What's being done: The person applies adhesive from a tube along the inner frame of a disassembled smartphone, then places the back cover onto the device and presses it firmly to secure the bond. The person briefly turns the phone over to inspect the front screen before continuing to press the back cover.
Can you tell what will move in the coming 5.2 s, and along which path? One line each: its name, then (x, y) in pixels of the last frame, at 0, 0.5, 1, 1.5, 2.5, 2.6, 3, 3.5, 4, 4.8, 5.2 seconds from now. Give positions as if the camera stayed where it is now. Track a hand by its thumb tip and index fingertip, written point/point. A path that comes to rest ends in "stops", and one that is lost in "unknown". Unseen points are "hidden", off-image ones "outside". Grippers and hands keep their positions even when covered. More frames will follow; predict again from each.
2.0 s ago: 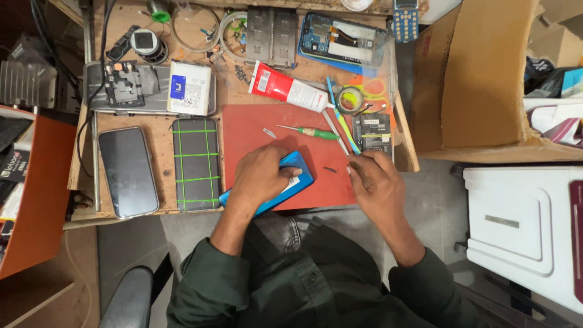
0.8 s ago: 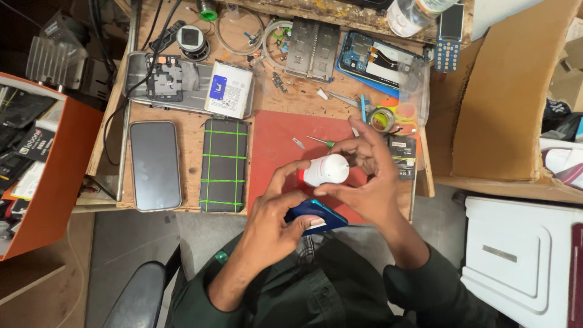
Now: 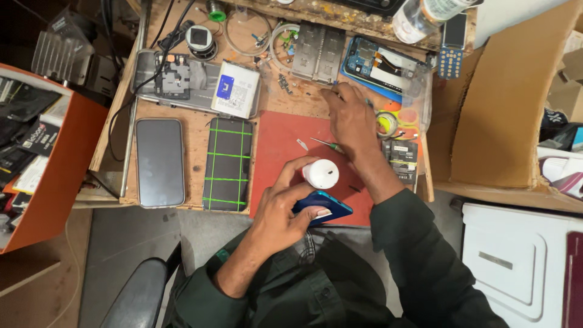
blue smartphone: (312, 209) (317, 208) (319, 209) (320, 210) (321, 211) (322, 211) (321, 210) (317, 210) (321, 223) (295, 228) (306, 208)
red and white adhesive tube: (319, 173) (328, 180) (328, 180) (328, 182) (331, 182) (331, 184) (328, 183) (342, 173) (335, 89) (303, 96) (303, 96)
small white tube cap: (325, 93) (372, 161) (360, 175) (356, 177) (351, 183) (352, 188) (348, 184) (377, 173) (384, 94) (347, 108) (347, 108)
small dark scrap of dried glue: (354, 189) (354, 189) (354, 189) (354, 189) (354, 189) (354, 189) (354, 189) (354, 189) (354, 189) (370, 191) (377, 192)
left hand: (323, 210)/(321, 191) (328, 214)/(326, 198) (328, 215)/(330, 194) (328, 216)/(329, 196) (329, 218)/(326, 202) (329, 219)/(326, 202) (328, 219)/(330, 198) (324, 216)/(321, 206) (336, 229)/(326, 218) (328, 233)/(319, 222) (341, 216)/(330, 205)
right hand: (330, 105)/(322, 91) (372, 165)/(367, 152) (363, 180)/(368, 164) (357, 181)/(363, 167) (351, 182)/(374, 151) (342, 190)/(370, 149) (352, 182)/(392, 149) (381, 169)/(415, 152) (390, 101)/(417, 86) (379, 189)/(380, 185) (381, 192)/(381, 188)

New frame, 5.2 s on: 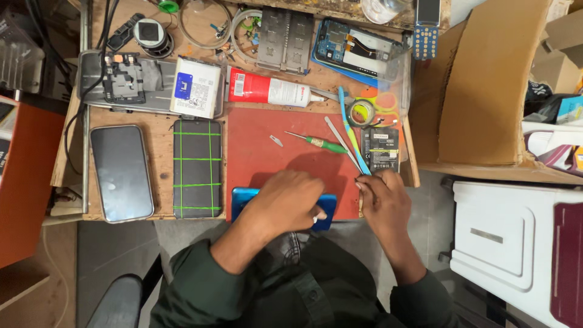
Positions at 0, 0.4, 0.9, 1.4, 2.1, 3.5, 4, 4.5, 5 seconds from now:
blue smartphone: (283, 209) (289, 193) (287, 190) (291, 190) (288, 191) stops
small dark scrap of dried glue: (358, 184) (364, 181) (356, 188) (361, 179) (341, 171) (357, 175) (350, 176) stops
left hand: (320, 213)/(307, 203) (323, 194)/(315, 182) (317, 182)/(317, 159) (323, 205)/(326, 177) (317, 210)/(325, 177) (320, 211)/(324, 179) (314, 210)/(323, 179) stops
right hand: (360, 184)/(360, 180) (367, 183)/(369, 178) (357, 192)/(359, 186) (360, 181)/(361, 171) (346, 187)/(336, 174) (358, 175)/(367, 173) (321, 227)/(335, 192) (325, 227)/(337, 188) (330, 236)/(336, 198)

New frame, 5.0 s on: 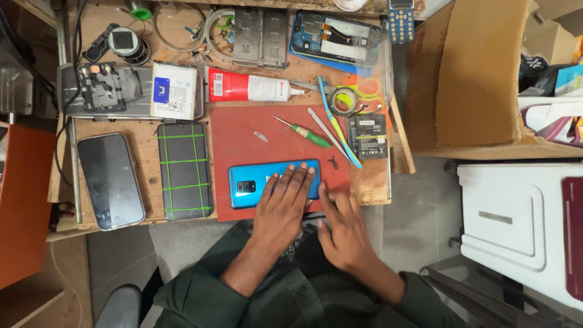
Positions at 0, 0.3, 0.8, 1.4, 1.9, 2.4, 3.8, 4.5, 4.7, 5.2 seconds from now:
blue smartphone: (274, 184) (274, 184) (274, 182) (276, 183) (274, 182) (274, 179) (257, 179) (264, 173) (263, 184) (265, 174)
left hand: (304, 198)/(309, 168) (307, 199)/(308, 170) (302, 199)/(309, 168) (303, 199)/(309, 168) (306, 198)/(310, 167) (322, 214)/(322, 199) (297, 221)/(299, 193) (301, 218)/(298, 190) (303, 222)/(302, 194) (298, 219)/(296, 191)
right hand: (319, 224)/(323, 184) (318, 197)/(323, 158) (320, 204)/(324, 163) (322, 239)/(323, 195) (334, 225)/(321, 212) (335, 186)/(336, 183) (247, 174)/(240, 161) (236, 206)/(223, 189) (238, 186)/(225, 168) (246, 204)/(230, 193)

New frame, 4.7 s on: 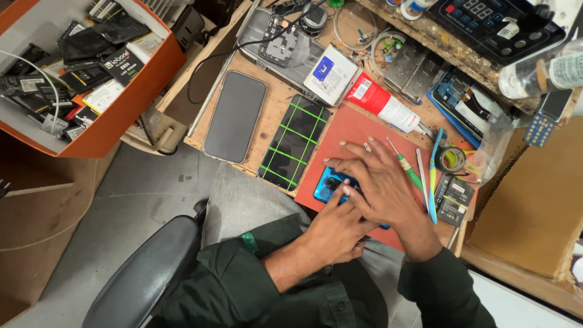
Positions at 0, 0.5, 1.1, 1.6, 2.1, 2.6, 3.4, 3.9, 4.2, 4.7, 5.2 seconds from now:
left hand: (359, 249)/(371, 225) (355, 244)/(366, 219) (352, 248)/(369, 223) (355, 247)/(365, 221) (357, 244)/(375, 215) (354, 246)/(371, 216) (355, 244)/(378, 221) (354, 246)/(378, 222) (353, 249)/(379, 226) (355, 247)/(379, 225) (363, 209)/(386, 187)
right hand: (342, 188)/(337, 168) (334, 206)/(324, 190) (333, 189)/(324, 173) (329, 216)/(320, 193) (331, 201)/(322, 179) (334, 195)/(325, 170) (335, 199)/(324, 172) (335, 193)/(320, 174) (350, 180)/(338, 155) (353, 182)/(339, 164) (429, 208)/(426, 214)

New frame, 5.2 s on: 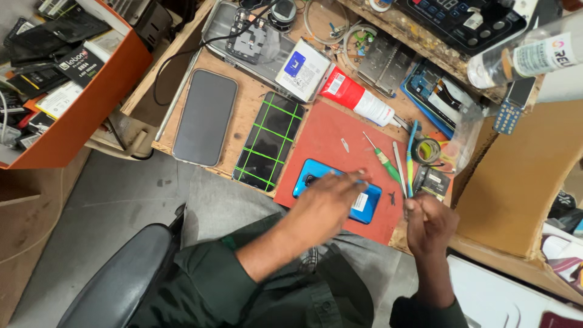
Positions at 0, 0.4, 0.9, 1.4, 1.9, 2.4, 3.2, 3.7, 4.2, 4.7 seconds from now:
left hand: (345, 201)/(366, 178) (321, 166)/(323, 148) (331, 148)/(336, 138) (315, 188)/(326, 153) (318, 182)/(328, 155) (314, 188)/(326, 154) (319, 175)/(328, 149) (318, 173)/(327, 150) (313, 185)/(323, 160) (314, 187)/(325, 155)
right hand: (409, 196)/(406, 202) (318, 231)/(329, 191) (300, 250)/(291, 229) (325, 233)/(325, 213) (309, 224)/(301, 205) (309, 224)/(299, 206) (305, 220)/(300, 202) (326, 230)/(317, 212) (351, 236)/(340, 219) (318, 228)/(308, 211)

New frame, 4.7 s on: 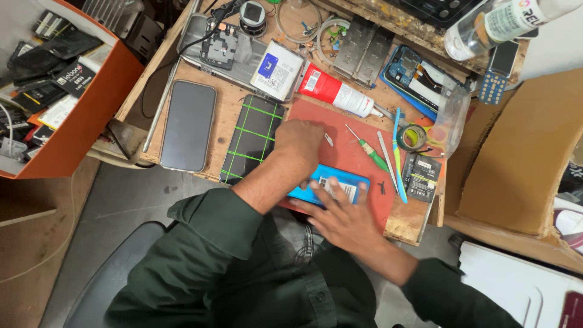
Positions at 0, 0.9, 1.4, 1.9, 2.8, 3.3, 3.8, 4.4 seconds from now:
left hand: (300, 176)/(309, 144) (297, 182)/(308, 147) (302, 168)/(310, 141) (300, 179)/(311, 141) (303, 165)/(312, 145) (299, 180)/(308, 145) (307, 160)/(314, 145) (310, 160)/(314, 151)
right hand: (309, 217)/(295, 200) (334, 226)/(326, 206) (296, 219)/(290, 196) (315, 223)/(308, 201) (339, 229)/(332, 207) (312, 225)/(307, 201) (318, 230)/(315, 203) (380, 244)/(386, 215)

